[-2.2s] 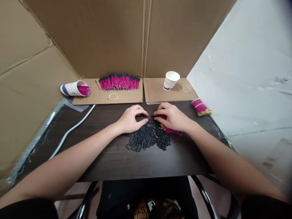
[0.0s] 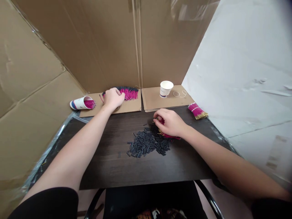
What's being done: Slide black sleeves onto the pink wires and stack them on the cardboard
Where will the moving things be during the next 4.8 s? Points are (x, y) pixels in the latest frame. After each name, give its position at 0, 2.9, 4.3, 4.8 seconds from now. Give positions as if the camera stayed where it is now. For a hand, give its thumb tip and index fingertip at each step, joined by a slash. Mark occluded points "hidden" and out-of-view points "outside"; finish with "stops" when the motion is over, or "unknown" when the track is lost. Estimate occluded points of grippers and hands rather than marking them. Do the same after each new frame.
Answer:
pink wire: hidden hidden (153, 120) (150, 114)
left hand: (122, 95)/(120, 96) (144, 124)/(146, 124) (145, 119)/(148, 116) (144, 117)/(146, 116)

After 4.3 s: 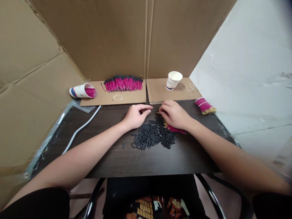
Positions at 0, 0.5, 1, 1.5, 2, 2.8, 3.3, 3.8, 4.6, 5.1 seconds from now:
pink wire: (158, 113) (157, 106) (156, 110) stops
right hand: (160, 111)/(160, 113) (159, 108)/(156, 106) (159, 111)/(157, 107) (159, 111)/(156, 110) stops

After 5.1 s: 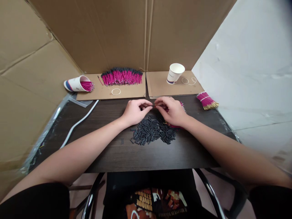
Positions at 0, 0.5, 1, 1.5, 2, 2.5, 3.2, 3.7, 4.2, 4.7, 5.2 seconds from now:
pink wire: (155, 106) (155, 106) (156, 105) (156, 104) (131, 100) (130, 100) stops
black sleeve: (153, 106) (153, 106) (156, 101) (158, 97) (131, 94) (127, 94) stops
left hand: (152, 108)/(153, 106) (152, 108)/(153, 106) (155, 110)/(154, 106) (155, 109)/(154, 110) (132, 102)/(130, 106) (132, 102)/(127, 104) (154, 114)/(156, 112) (156, 113)/(157, 111) (152, 111)/(153, 112) (150, 104)/(150, 105) (150, 104)/(150, 105)
right hand: (158, 107)/(156, 105) (158, 107)/(155, 105) (157, 104)/(160, 99) (156, 105)/(163, 98) (164, 106)/(165, 104) (168, 108)/(168, 109) (167, 109)/(167, 111) (165, 104)/(164, 105) (161, 104)/(160, 106) stops

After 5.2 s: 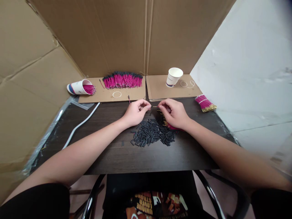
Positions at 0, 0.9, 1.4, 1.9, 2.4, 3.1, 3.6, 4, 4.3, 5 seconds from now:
pink wire: (157, 106) (156, 109) (157, 108) (156, 108) (158, 105) (157, 111) (135, 100) (130, 106) hidden hidden
black sleeve: (151, 108) (153, 110) (154, 109) (155, 109) (155, 107) (156, 108) (135, 93) (129, 97) stops
left hand: (150, 107)/(150, 107) (152, 109)/(153, 109) (154, 111)/(153, 108) (154, 110)/(153, 109) (154, 112)/(153, 108) (158, 115)/(156, 114) (137, 103)/(136, 106) (127, 101)/(126, 106) stops
right hand: (161, 107)/(160, 108) (158, 108)/(158, 111) (159, 108)/(158, 110) (159, 108)/(158, 110) (161, 105)/(160, 107) (156, 108)/(157, 110) (157, 111)/(157, 110) (159, 112)/(158, 111) (159, 112)/(158, 112) (165, 108)/(165, 109)

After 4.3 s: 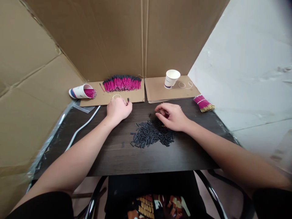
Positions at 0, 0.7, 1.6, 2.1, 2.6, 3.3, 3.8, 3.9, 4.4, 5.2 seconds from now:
left hand: (129, 104)/(126, 109) (128, 105)/(126, 108) (127, 104)/(125, 108) (140, 107)/(136, 109) (149, 115)/(150, 117) (147, 109)/(146, 110) (147, 109)/(147, 111) (148, 110)/(147, 111) (148, 111)/(148, 112) (150, 112)/(151, 111)
right hand: (158, 114)/(157, 113) (164, 109)/(164, 110) (165, 112)/(165, 114) (163, 108)/(163, 110) (159, 110)/(159, 111) stops

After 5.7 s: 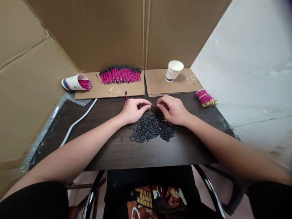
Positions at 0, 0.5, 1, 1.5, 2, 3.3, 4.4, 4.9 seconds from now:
pink wire: (156, 105) (156, 106) (156, 106) (156, 104) (156, 105) (156, 104) (156, 109) (126, 94)
black sleeve: (152, 105) (152, 105) (152, 105) (152, 104) (153, 105) (153, 104) (156, 100) (126, 87)
left hand: (151, 107)/(152, 106) (151, 107)/(152, 106) (151, 108)/(152, 106) (153, 108)/(152, 105) (152, 107)/(152, 106) (152, 108)/(152, 105) (156, 113)/(155, 114) (128, 100)/(126, 102)

